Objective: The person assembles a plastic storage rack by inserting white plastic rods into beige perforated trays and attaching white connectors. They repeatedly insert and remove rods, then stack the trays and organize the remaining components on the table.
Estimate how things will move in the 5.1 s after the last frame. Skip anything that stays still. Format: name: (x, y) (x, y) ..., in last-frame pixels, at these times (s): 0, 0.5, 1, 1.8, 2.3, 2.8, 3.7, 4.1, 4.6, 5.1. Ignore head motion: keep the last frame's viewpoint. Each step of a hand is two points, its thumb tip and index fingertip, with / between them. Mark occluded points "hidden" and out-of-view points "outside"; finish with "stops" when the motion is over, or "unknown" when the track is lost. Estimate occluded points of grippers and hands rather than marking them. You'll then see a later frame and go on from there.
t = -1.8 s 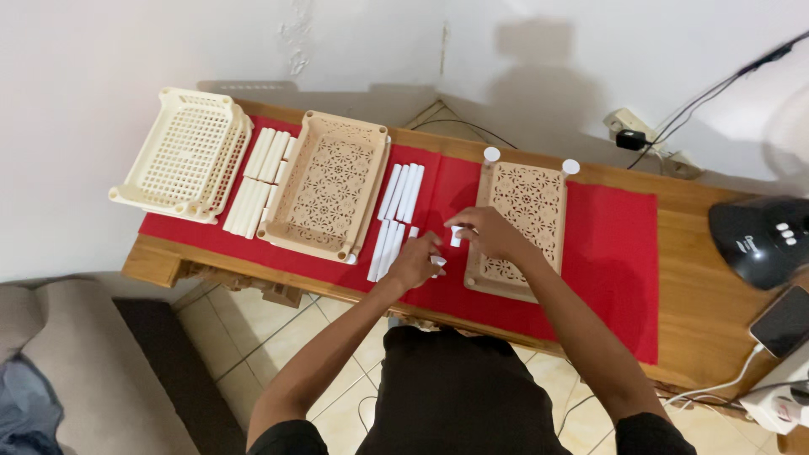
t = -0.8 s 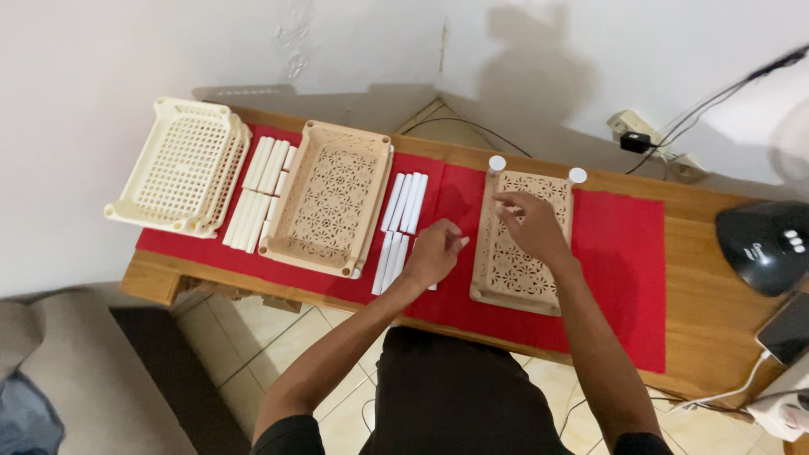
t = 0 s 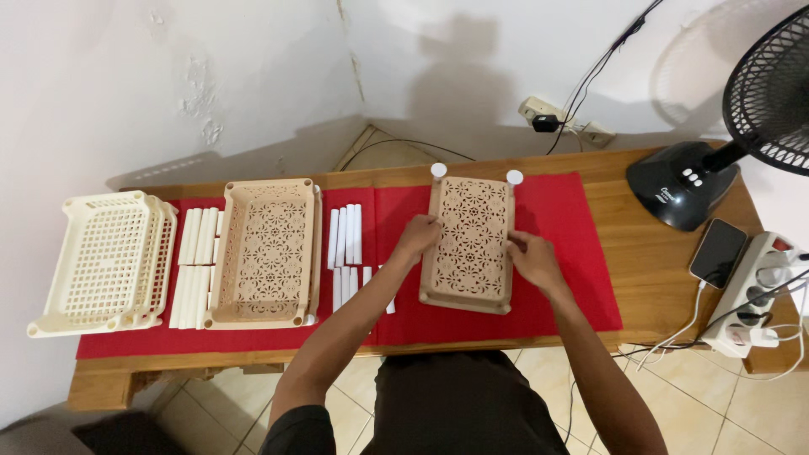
beige perforated tray: (470, 241) (485, 241) (486, 244) (487, 242) (476, 239) stops
white plastic connector: (439, 171) (539, 190) (542, 195) (563, 231) (527, 293) (534, 293) hidden hidden (520, 276) (467, 260)
white plastic connector: (514, 178) (559, 266) (563, 272) (533, 305) (443, 303) (448, 304) hidden hidden (443, 278) (392, 252)
left hand: (438, 224)/(443, 225) (483, 206)/(485, 209) (425, 228)/(420, 217) (428, 213)/(431, 226) (465, 181)/(461, 184) (464, 282)/(455, 258) (450, 304)/(462, 284) (449, 317)/(463, 285) (445, 288)/(437, 275) (403, 254)/(392, 245)
right hand: (508, 243)/(509, 231) (472, 289)/(480, 286) (557, 228)/(554, 220) (543, 262)/(544, 259) (475, 303)/(482, 316) (523, 300)/(523, 273) (532, 306)/(509, 280) (535, 300)/(515, 278) (514, 285)/(517, 270) (462, 269)/(463, 255)

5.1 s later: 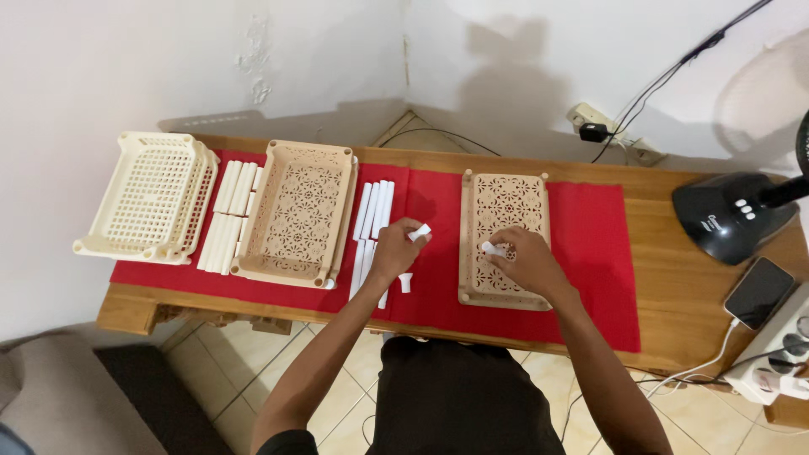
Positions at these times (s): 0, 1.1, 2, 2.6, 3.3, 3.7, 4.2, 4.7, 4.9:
beige perforated tray: (506, 235) (506, 235) (506, 235) (502, 233) (593, 200) (611, 243) (595, 246) (460, 211) (388, 206)
white plastic connector: (494, 250) (430, 199) (408, 199) stops
left hand: (430, 235)/(420, 226) (401, 233)/(422, 229) (401, 233)/(418, 221) (471, 226)/(477, 231) (538, 201)/(538, 228) (552, 215)/(550, 218) (541, 245)/(538, 221) (421, 212)/(415, 190) (349, 204)/(341, 184)
right hand: (488, 259)/(490, 245) (430, 203)/(434, 193) (435, 205)/(421, 186) (538, 233)/(540, 228) (647, 233)/(625, 227) (715, 264)/(659, 259) (638, 267)/(633, 257) (515, 220)/(512, 216) (443, 212)/(441, 208)

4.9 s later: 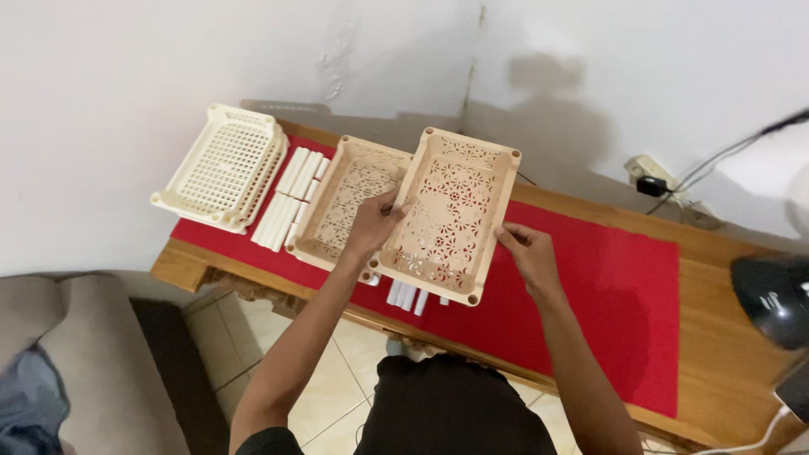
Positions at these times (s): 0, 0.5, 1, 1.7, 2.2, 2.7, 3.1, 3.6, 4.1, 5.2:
beige perforated tray: (447, 216) (355, 206) (355, 207) (360, 212) (376, 199) (517, 223) (629, 274) (651, 292) (648, 294) (667, 299)
stack of beige perforated trays: (348, 205) hidden hidden (360, 218) (376, 207) (513, 232) (620, 280) (640, 294) (640, 297) (647, 299)
left hand: (409, 208)/(403, 187) (323, 198)/(321, 182) (322, 207)/(320, 188) (324, 188)/(341, 207) (334, 172)/(348, 192) (470, 192)/(476, 212) (575, 240)/(567, 257) (596, 259)/(586, 272) (596, 266)/(583, 276) (412, 208)/(415, 210)
right hand: (498, 232)/(495, 228) (402, 220)/(405, 218) (401, 224)/(406, 224) (402, 213)/(411, 220) (424, 198)/(422, 206) (575, 229)/(552, 241) (694, 278)/(666, 284) (713, 295)/(686, 301) (712, 296)/(685, 301) (491, 221)/(496, 211)

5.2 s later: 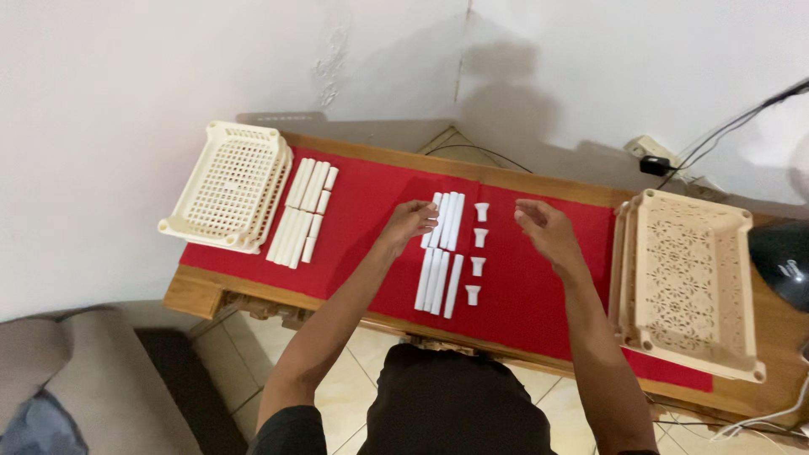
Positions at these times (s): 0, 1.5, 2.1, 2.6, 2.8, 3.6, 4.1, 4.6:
bunch of white plastic rods: (445, 221) (447, 216) (448, 215) (450, 213) (455, 209) (515, 223) (547, 241) (555, 231)
left hand: (432, 205)/(433, 207) (438, 224)/(432, 202) (445, 218)/(439, 214) (443, 216)/(438, 210) (448, 213)/(443, 206) (511, 228)/(502, 218) (552, 248)/(540, 241) (546, 249)/(540, 224)
right hand: (519, 212)/(520, 202) (452, 223)/(465, 204) (449, 221)/(464, 204) (454, 219)/(465, 208) (460, 215)/(470, 205) (518, 230)/(532, 220) (556, 249)/(573, 237) (550, 259)/(569, 234)

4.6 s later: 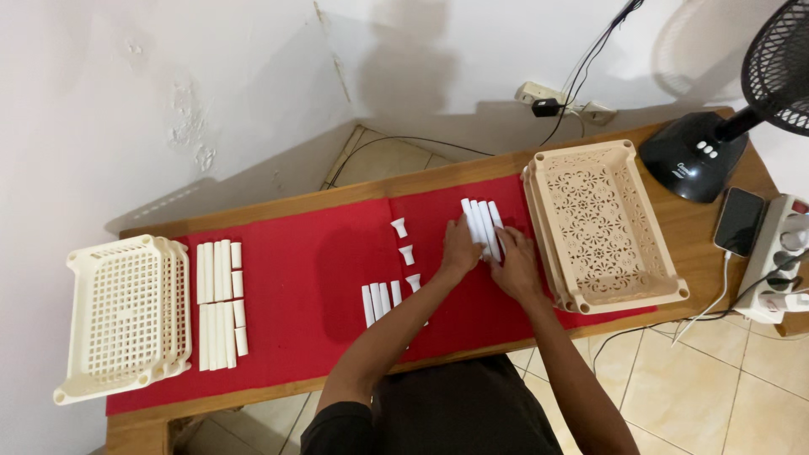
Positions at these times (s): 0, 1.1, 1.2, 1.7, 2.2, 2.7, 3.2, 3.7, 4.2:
bunch of white plastic rods: (484, 227) (493, 214) (494, 214) (495, 212) (497, 215) (495, 212) (500, 207) (500, 216) (500, 216)
left hand: (482, 246)/(468, 223) (494, 239)/(474, 206) (494, 237)/(474, 204) (495, 238)/(478, 206) (492, 230)/(476, 204) (490, 224)/(480, 206) (514, 218)/(505, 212) (566, 244)/(566, 254) (535, 234)/(513, 232)
right hand: (488, 260)/(496, 229) (518, 265)/(496, 225) (520, 268)/(496, 225) (523, 256)/(499, 220) (521, 250)/(513, 212) (516, 243)/(513, 207) (691, 198)/(692, 188) (678, 224)/(658, 249) (664, 212)/(675, 191)

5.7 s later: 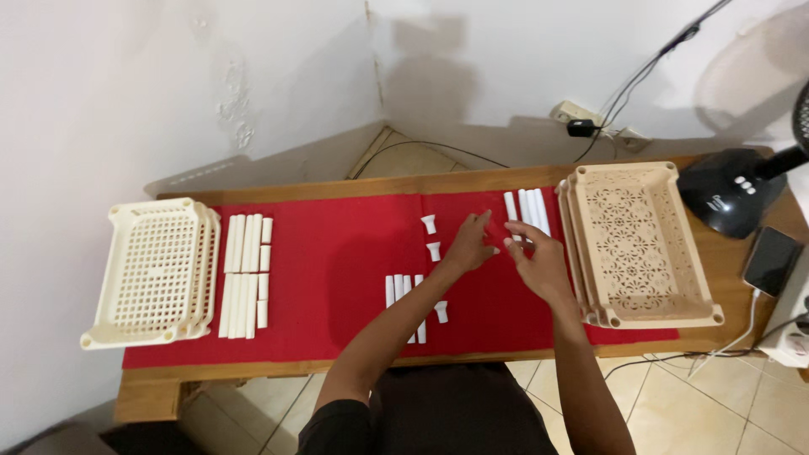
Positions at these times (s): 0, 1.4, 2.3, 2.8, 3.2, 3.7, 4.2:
bunch of white plastic rods: (403, 297) (399, 305) (400, 304) (405, 297) (436, 290) (498, 289) (535, 298)
left hand: (496, 252)/(488, 212) (397, 312)/(384, 281) (401, 302)/(395, 294) (402, 299)/(399, 283) (433, 291)/(429, 276) (498, 290)/(486, 269) (542, 300)/(517, 282)
right hand: (507, 240)/(507, 223) (410, 310)/(423, 281) (407, 302)/(415, 290) (417, 297)/(424, 283) (446, 291)/(454, 275) (506, 289)/(516, 271) (537, 296)/(556, 277)

